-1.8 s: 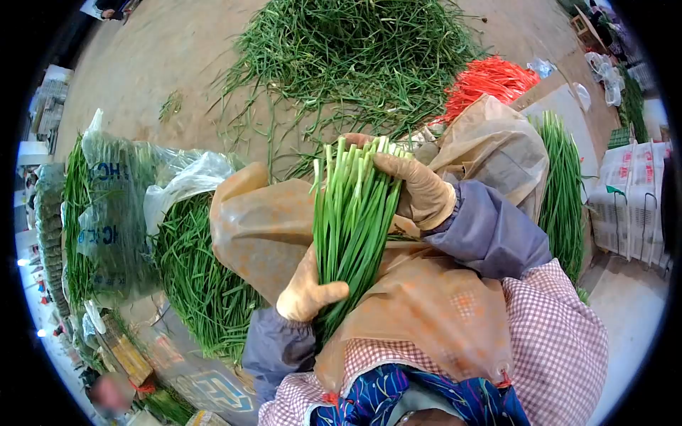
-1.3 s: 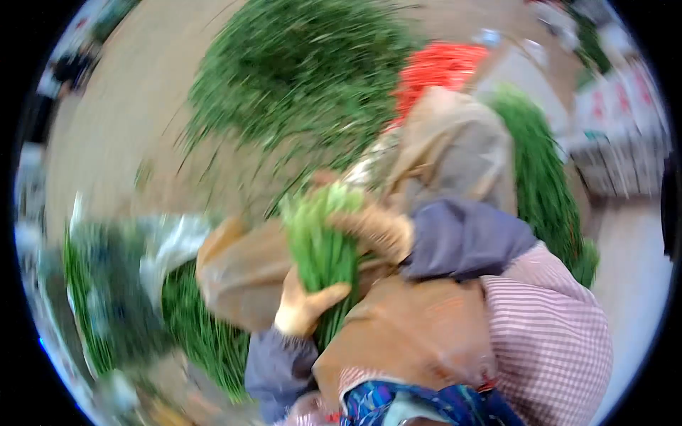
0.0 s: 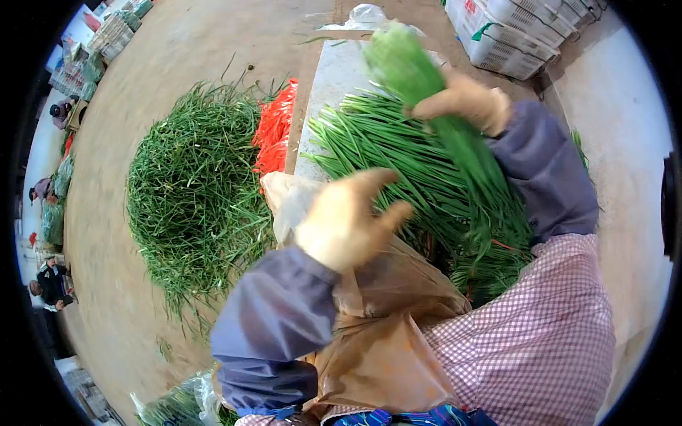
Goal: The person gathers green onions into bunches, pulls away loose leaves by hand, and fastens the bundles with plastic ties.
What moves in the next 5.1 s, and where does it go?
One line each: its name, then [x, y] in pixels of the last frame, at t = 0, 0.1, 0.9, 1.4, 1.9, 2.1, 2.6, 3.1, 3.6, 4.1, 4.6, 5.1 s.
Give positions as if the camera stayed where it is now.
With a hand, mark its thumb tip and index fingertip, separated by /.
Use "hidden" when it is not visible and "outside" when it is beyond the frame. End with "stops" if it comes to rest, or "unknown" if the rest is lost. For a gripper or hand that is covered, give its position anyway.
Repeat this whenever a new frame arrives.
bunch of green onions: [448, 122] [406, 136] [397, 158] [407, 159] stops
left hand: [407, 208]/[392, 173] [337, 177]/[326, 171] [342, 173]/[342, 172] [336, 178]/[339, 176] [340, 166]/[370, 136] [365, 166]/[392, 137] [367, 157]/[390, 130] [375, 170]/[389, 129] [371, 156]/[389, 127] [376, 159]/[390, 126] stops
right hand: [417, 111]/[399, 85] [384, 143]/[380, 99] [364, 115]/[384, 111] [441, 125]/[446, 135] [448, 216]/[447, 219] [449, 220]/[449, 227] [485, 202]/[478, 209] [430, 207]/[424, 202] [422, 218]/[417, 214] [393, 204]/[402, 195] [436, 180]/[435, 186] [413, 200]/[413, 202]

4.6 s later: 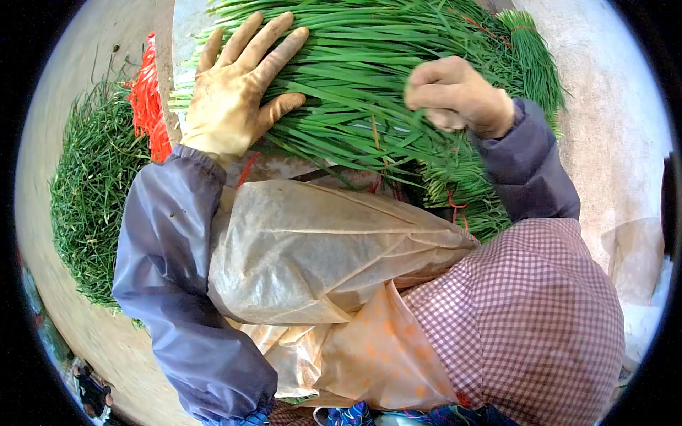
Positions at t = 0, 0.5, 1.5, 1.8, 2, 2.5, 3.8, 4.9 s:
red plastic tie: [248, 168] [248, 168] [248, 168] [248, 168] [239, 189] [269, 78] [243, 124] [293, 65]
left hand: [302, 99]/[310, 30] [299, 96]/[309, 29] [192, 99]/[184, 51] [165, 196]/[163, 181] [198, 184]/[208, 161] [209, 151]/[208, 127] [252, 152]/[263, 147] [289, 99]/[278, 82]
right hand: [410, 99]/[407, 105] [377, 135]/[375, 133] unknown

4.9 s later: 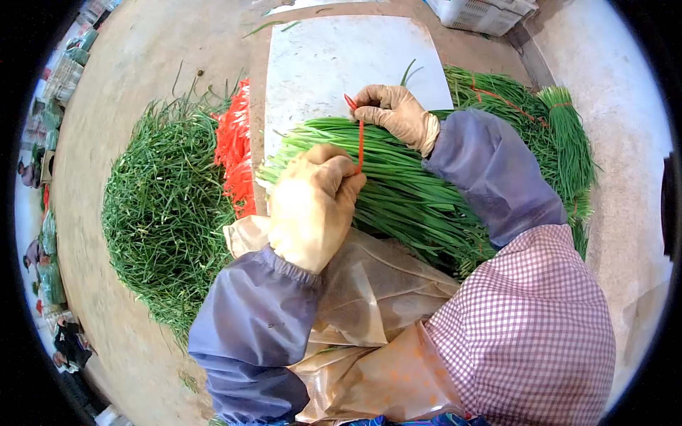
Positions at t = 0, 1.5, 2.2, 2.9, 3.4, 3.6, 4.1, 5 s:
red plastic tie: [360, 149] [332, 170] [333, 179] [324, 181] [326, 186] [327, 187] [330, 196] [328, 173]
left hand: [356, 181]/[351, 169] [344, 138]/[338, 138] [344, 131]/[337, 132] [353, 111]/[348, 112] [358, 110]/[351, 111] [354, 112]/[346, 113] [345, 117]/[337, 117] [354, 182]/[345, 175]
right hand: [355, 114]/[350, 111] [354, 124]/[348, 120] [355, 131]/[349, 124] [356, 117]/[355, 111] [356, 111]/[354, 110] [356, 111]/[355, 110] [355, 113]/[352, 103] [352, 117]/[353, 117]

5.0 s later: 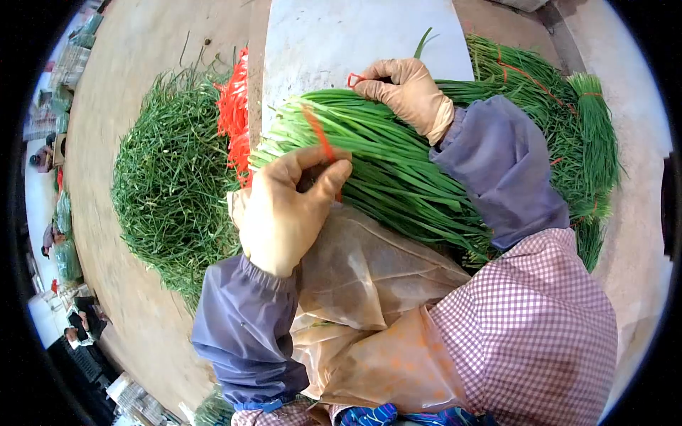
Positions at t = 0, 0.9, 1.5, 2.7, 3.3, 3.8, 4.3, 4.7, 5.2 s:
bunch of green onions: [378, 162] [378, 162] [378, 162] [405, 85] [415, 89] [326, 32] [363, 42] [331, 103] [317, 100]
red plastic tie: [327, 149] [352, 143] [351, 146] [353, 113] [366, 97] [368, 94] [370, 91] [317, 112] [302, 107]
left hand: [347, 167]/[340, 156] [365, 102]/[354, 120] [363, 102]/[354, 117] [350, 120]/[328, 59] [390, 141]/[359, 82] [325, 178]/[186, 90] [300, 189]/[206, 88] [163, 169]/[181, 140] [271, 179]/[251, 172]
right hand: [353, 88]/[355, 88] [358, 87]/[358, 84] [366, 86]/[357, 93] [367, 184]/[371, 196] [400, 144]/[386, 150] [429, 81]/[423, 68] [391, 113]/[389, 114] [320, 166]/[321, 174] [301, 151]/[300, 164]

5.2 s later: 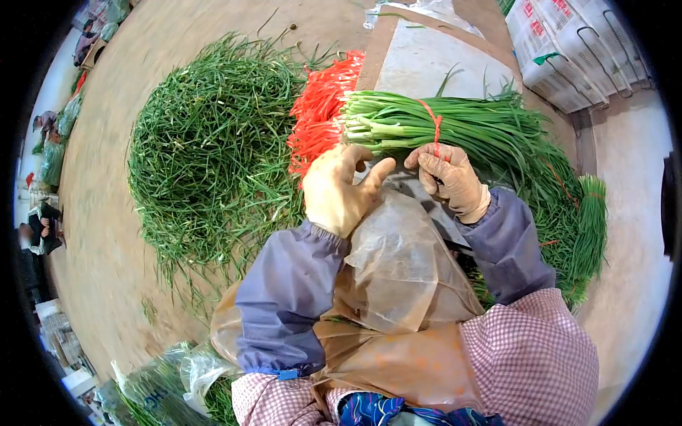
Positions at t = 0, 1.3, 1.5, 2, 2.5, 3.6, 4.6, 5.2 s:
bunch of green onions: [453, 126] [448, 141] [448, 141] [448, 141] [448, 141] [488, 143] [466, 151] [467, 151]
red plastic tie: [436, 125] [428, 139] [428, 142] [428, 144] [428, 144] [445, 156] [424, 182] [425, 171]
short pale onion leaf scrap: [360, 135] [360, 135] [360, 135] [386, 147] [227, 122] hidden hidden hidden
left hand: [384, 167]/[366, 153] [372, 159]/[365, 148] [364, 160]/[360, 158] [372, 152]/[369, 138] [249, 139]/[238, 124] [415, 190]/[442, 115] [411, 181]/[431, 112] [414, 182]/[433, 112]
right hand: [419, 156]/[410, 166] [443, 173]/[441, 171] [444, 170]/[442, 171] [440, 172]/[439, 172] [439, 174]/[438, 171] [469, 200]/[470, 194] [502, 147]/[506, 138] [508, 126]/[512, 125]

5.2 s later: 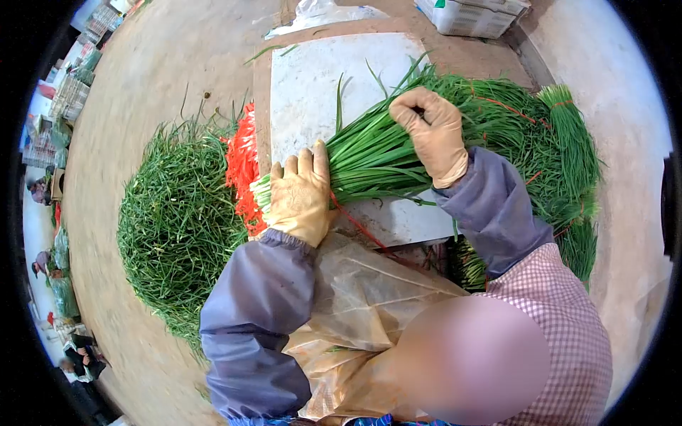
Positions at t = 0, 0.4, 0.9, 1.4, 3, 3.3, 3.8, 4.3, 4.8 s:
bunch of green onions: [364, 160] [371, 155] [384, 208] [450, 222] [434, 295] [438, 300] [407, 301] [407, 291] [392, 292]
red plastic tie: [335, 200] [340, 205] [376, 208] [440, 214] [450, 288] [458, 284] [431, 298] [435, 283] [420, 297]
single green onion stalk: hidden hidden hidden hidden [484, 302] [557, 371] hidden hidden hidden
left hand: [333, 212]/[314, 142] [334, 209]/[319, 143] [324, 210]/[358, 179] [374, 285]/[237, 201] [440, 312]/[412, 257] [449, 309]/[413, 256] [435, 302]/[400, 262] [435, 293]/[402, 254] [432, 300]/[399, 260]
right hand: [388, 114]/[393, 110] [508, 94]/[490, 84] [366, 192]/[310, 86] [476, 267]/[450, 175] [487, 307]/[495, 296] [587, 376]/[615, 296] [436, 380]/[466, 310] outside/[364, 377] outside/[240, 399]

